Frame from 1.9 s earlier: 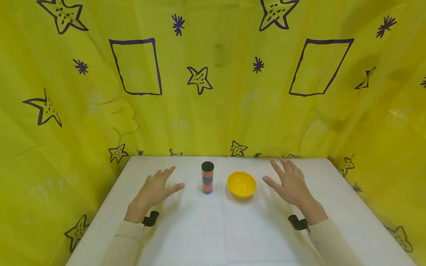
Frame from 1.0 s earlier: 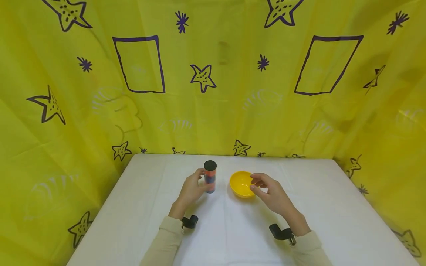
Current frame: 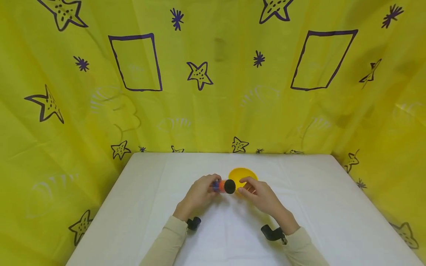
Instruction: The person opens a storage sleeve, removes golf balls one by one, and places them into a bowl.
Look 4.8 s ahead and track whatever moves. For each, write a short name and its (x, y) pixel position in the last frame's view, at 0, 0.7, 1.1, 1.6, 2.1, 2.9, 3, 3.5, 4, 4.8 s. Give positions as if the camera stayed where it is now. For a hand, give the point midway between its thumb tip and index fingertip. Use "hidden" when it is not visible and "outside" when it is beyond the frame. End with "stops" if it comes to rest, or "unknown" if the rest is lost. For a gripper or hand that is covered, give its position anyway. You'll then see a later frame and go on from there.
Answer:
clear plastic sleeve: (220, 186) (222, 187) (220, 190) (218, 191) (212, 185) (211, 184) (211, 185) (213, 185) (215, 185) (217, 185)
black round cap: (230, 186) (237, 187) (236, 190) (235, 191) (234, 201) (234, 209) stops
blue golf ball: (216, 186) (218, 187) (216, 190) (214, 191) (208, 185) (207, 184) (207, 185) (209, 185) (210, 184) (213, 184)
left hand: (223, 188) (224, 190) (223, 194) (220, 194) (214, 189) (214, 188) (214, 188) (215, 188) (216, 189) (220, 188)
right hand: (242, 188) (239, 189) (238, 192) (237, 194) (236, 204) (238, 210) (239, 211) (240, 212) (237, 201) (235, 191)

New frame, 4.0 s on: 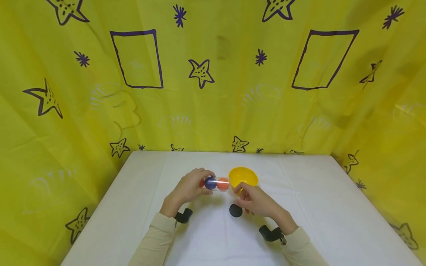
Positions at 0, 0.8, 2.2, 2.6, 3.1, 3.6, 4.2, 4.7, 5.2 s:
orange golf ball: (223, 184) (227, 185) (237, 187) (238, 186) (245, 179) (250, 175) (253, 177) (252, 179) (251, 180)
blue golf ball: (210, 183) (214, 183) (222, 184) (221, 183) (220, 182) (212, 180) stops
right hand: (238, 200) (236, 190) (239, 189) (240, 189) (247, 181) (253, 177) (256, 178) (256, 181) (254, 182)

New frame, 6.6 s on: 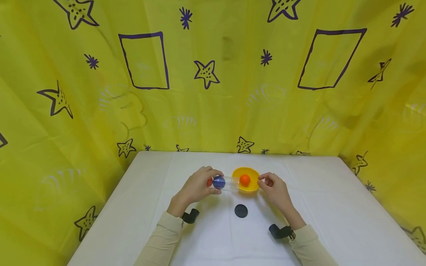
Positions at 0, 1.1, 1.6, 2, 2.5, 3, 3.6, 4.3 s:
blue golf ball: (219, 182) (223, 184) (236, 186) (245, 189) (245, 189) (248, 186) (255, 181) (254, 180)
orange golf ball: (210, 182) (213, 182) (223, 184) (234, 183) (234, 182) (233, 181) stops
right hand: (262, 182) (245, 191) (245, 191) (245, 191) (245, 191) (249, 189) (257, 182) (257, 181)

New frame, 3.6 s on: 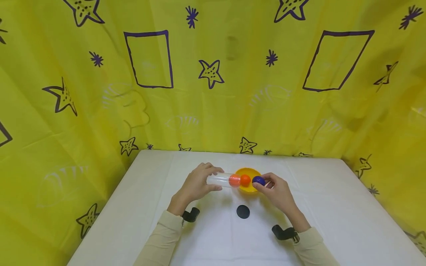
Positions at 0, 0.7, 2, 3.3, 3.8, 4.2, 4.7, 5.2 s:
blue golf ball: (258, 182) (256, 181) (256, 179) (254, 181) (250, 186) stops
right hand: (260, 183) (260, 182) (258, 180) (257, 183) (259, 180) (261, 176) (251, 183) (244, 187)

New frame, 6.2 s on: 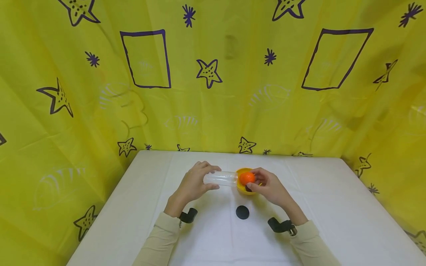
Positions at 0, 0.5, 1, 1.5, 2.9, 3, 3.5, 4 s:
orange golf ball: (249, 178) (256, 172) (260, 171) (259, 174) (253, 183) stops
right hand: (251, 181) (258, 174) (262, 173) (262, 175) (265, 178) (265, 178) (268, 176) (272, 177)

